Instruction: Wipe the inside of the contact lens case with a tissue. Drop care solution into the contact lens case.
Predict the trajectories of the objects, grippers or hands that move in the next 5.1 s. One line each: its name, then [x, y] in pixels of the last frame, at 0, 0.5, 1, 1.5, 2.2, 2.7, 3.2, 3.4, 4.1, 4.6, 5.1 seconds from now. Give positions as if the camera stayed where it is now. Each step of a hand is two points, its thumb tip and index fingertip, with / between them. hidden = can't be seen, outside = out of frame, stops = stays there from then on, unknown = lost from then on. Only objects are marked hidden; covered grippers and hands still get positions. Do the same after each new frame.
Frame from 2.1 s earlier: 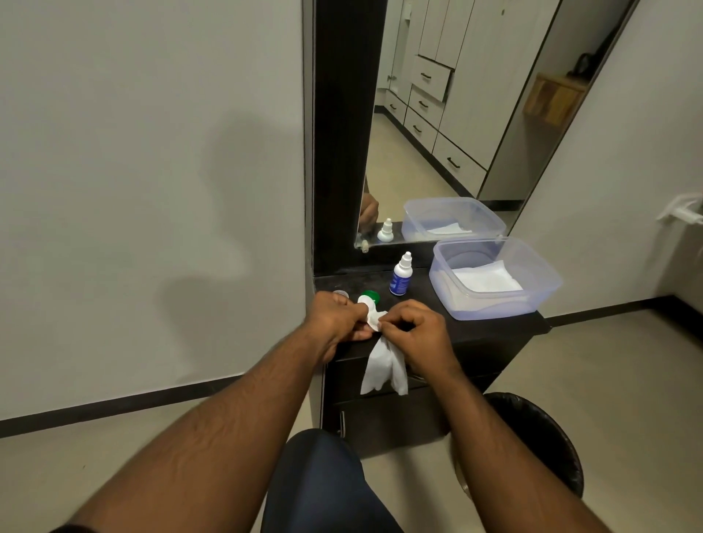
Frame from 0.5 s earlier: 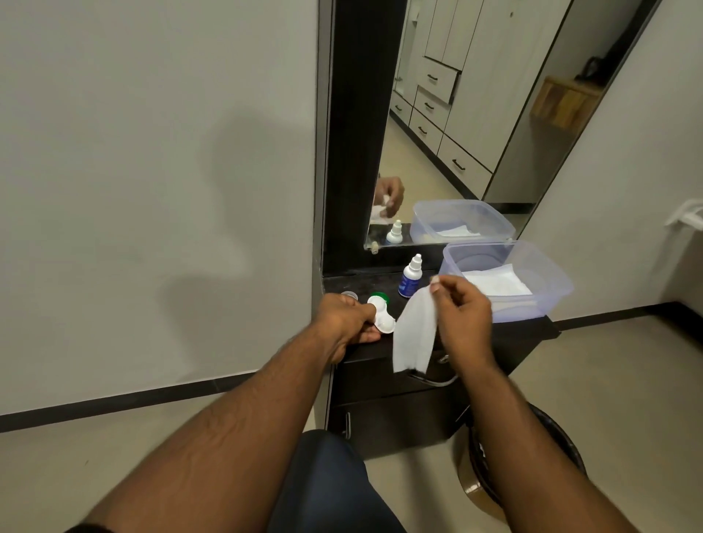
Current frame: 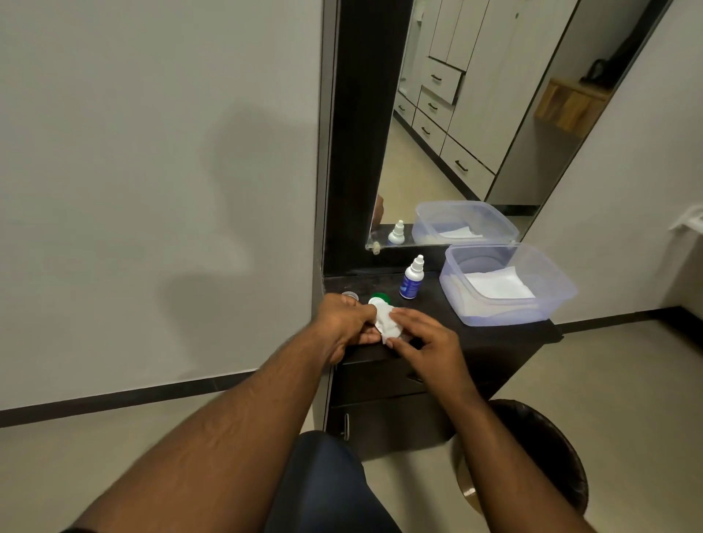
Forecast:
white tissue: [389, 324] [391, 322] [424, 330] [419, 343] [440, 349] [528, 396] hidden hidden hidden hidden hidden
white contact lens case: [380, 312] [380, 312] [383, 317] [378, 325] [386, 325] [375, 332] stops
left hand: [377, 316]/[376, 315] [376, 316]/[374, 315] [377, 319]/[374, 318] [353, 341]/[368, 324] [389, 332]/[390, 299] [475, 350]/[469, 340] [473, 357]/[469, 340] [476, 350]/[469, 342] [387, 269]/[391, 248] [405, 265]/[414, 249] [421, 268]/[414, 239]
right hand: [389, 344]/[389, 314] [400, 346]/[396, 330] [433, 333]/[433, 321] [423, 348]/[429, 336] [447, 355]/[454, 341] [541, 399]/[541, 392] [555, 396]/[552, 393] [541, 367]/[541, 358] [398, 288]/[420, 268] [393, 292]/[402, 275] [395, 290]/[402, 278]

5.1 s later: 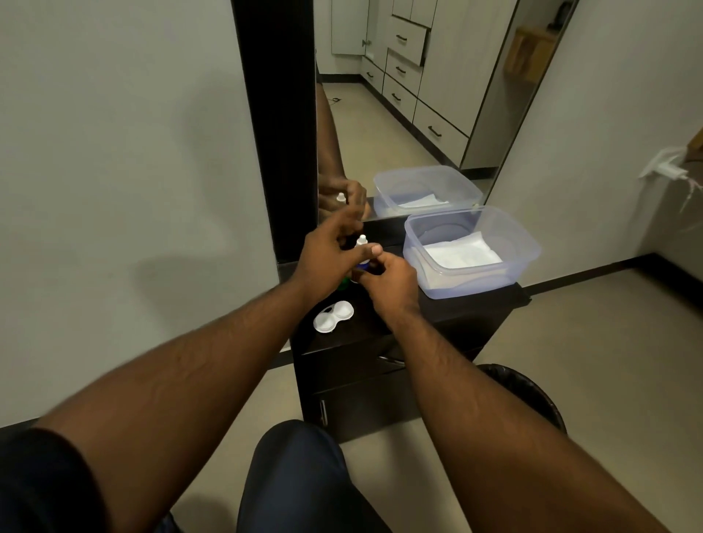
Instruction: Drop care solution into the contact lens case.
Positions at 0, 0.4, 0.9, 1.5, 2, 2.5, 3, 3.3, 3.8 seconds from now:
solution bottle with blue label: [362, 262] [360, 262] [361, 261] [364, 261] [374, 255] [367, 266] [369, 265] [357, 275] [347, 281]
small white bottle cap: [361, 242] [362, 242] [361, 240] [326, 243] [321, 263] stops
left hand: [374, 243]/[365, 213] [366, 238]/[368, 207] [388, 242]/[371, 218] [334, 247]/[331, 237] [318, 258]/[315, 241] [336, 329]/[325, 312] [329, 331]/[317, 303] stops
right hand: [352, 270]/[360, 256] [347, 271]/[358, 257] [353, 270]/[361, 256] [351, 267]/[364, 250] [358, 260]/[374, 245] [355, 269]/[364, 249] [357, 258]/[358, 255] [342, 265]/[350, 269] [329, 280]/[346, 281]

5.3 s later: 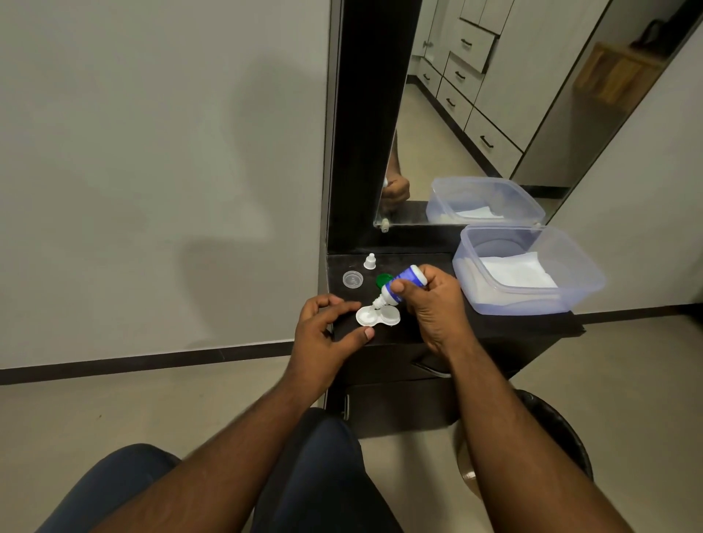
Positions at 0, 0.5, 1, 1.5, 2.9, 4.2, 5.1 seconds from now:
solution bottle with blue label: [403, 285] [404, 284] [412, 280] [406, 282] [423, 276] [434, 272] [425, 278]
right hand: [388, 284]/[400, 283] [388, 282]/[401, 281] [408, 268]/[405, 276] [395, 274]/[400, 278] [417, 258]/[417, 266] [432, 257]/[428, 264] [415, 263]/[420, 264]

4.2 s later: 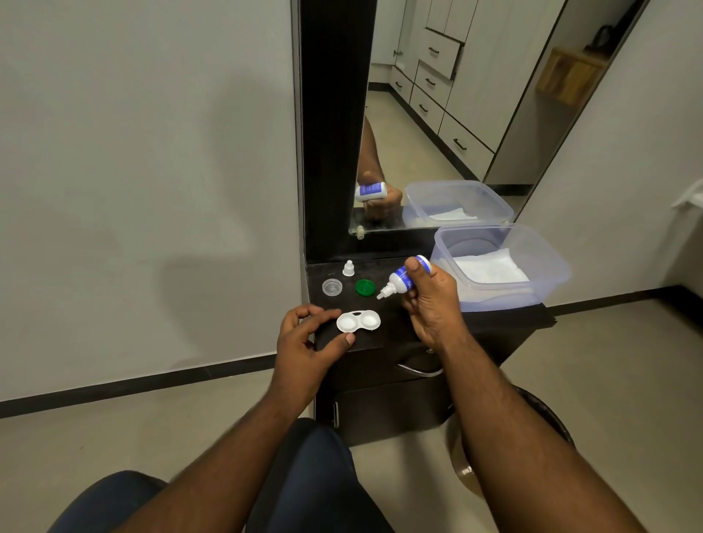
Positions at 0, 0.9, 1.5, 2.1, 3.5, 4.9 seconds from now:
solution bottle with blue label: [409, 275] [400, 281] [407, 276] [402, 279] [397, 270] [387, 276]
small white bottle cap: [348, 268] [348, 268] [348, 268] [348, 268] [348, 268] [374, 254]
left hand: [350, 337]/[342, 311] [350, 337]/[341, 310] [350, 336]/[341, 310] [349, 336]/[340, 311] [325, 319]/[328, 302] [378, 254]/[382, 245]
right hand: [406, 260]/[403, 267] [390, 267]/[395, 268] [407, 258]/[403, 271] [396, 264]/[396, 268] [387, 275]/[397, 263] [373, 287]/[381, 269]

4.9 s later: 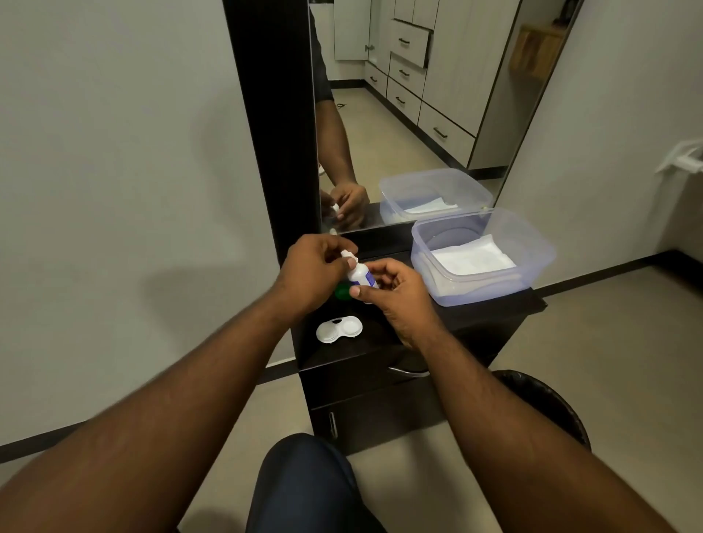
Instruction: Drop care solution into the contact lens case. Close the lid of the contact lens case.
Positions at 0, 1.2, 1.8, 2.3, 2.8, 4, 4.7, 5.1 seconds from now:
small white bottle cap: [348, 257] [356, 248] [358, 238] [362, 244] [373, 249] [368, 252] stops
clear lens case lid: hidden hidden hidden hidden [313, 293] [313, 316] [324, 329] [328, 333]
left hand: [351, 256]/[354, 247] [362, 245]/[361, 233] [370, 237]/[366, 243] [372, 252]/[370, 246] [331, 304]/[312, 277] [327, 322]/[315, 306] [336, 341]/[324, 332] [341, 340]/[335, 321]
right hand: [350, 292]/[357, 271] [362, 278]/[361, 264] [363, 268]/[364, 255] [354, 281]/[360, 265] [362, 279]/[375, 258] [349, 339]/[339, 312] [348, 342]/[339, 318] [348, 341]/[340, 319]

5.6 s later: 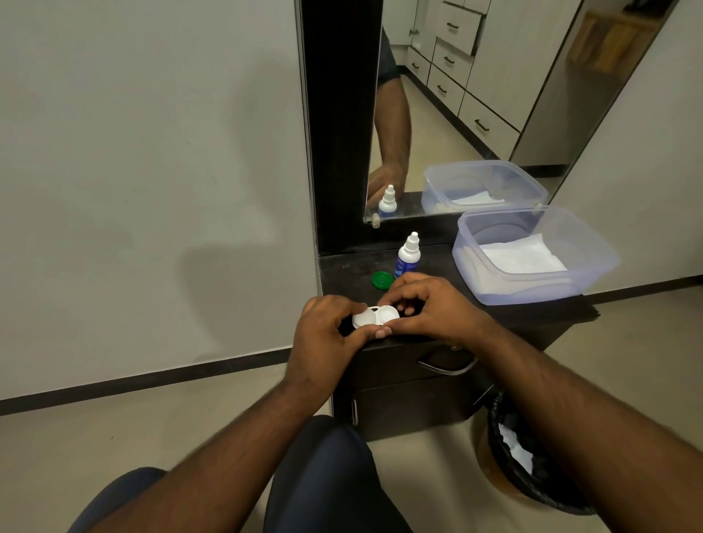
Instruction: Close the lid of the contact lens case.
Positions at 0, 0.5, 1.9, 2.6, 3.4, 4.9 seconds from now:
green lens case lid: [382, 279] [382, 279] [382, 279] [382, 279] [384, 293] [380, 313]
left hand: [383, 329]/[366, 313] [370, 331]/[367, 306] [380, 320]/[367, 297] [375, 326]/[368, 308] [366, 329]/[362, 307] [368, 328]/[362, 309]
right hand: [383, 327]/[377, 306] [384, 327]/[378, 305] [382, 324]/[376, 302] [390, 292]/[381, 276] [385, 299]/[385, 297] [388, 325]/[386, 306]

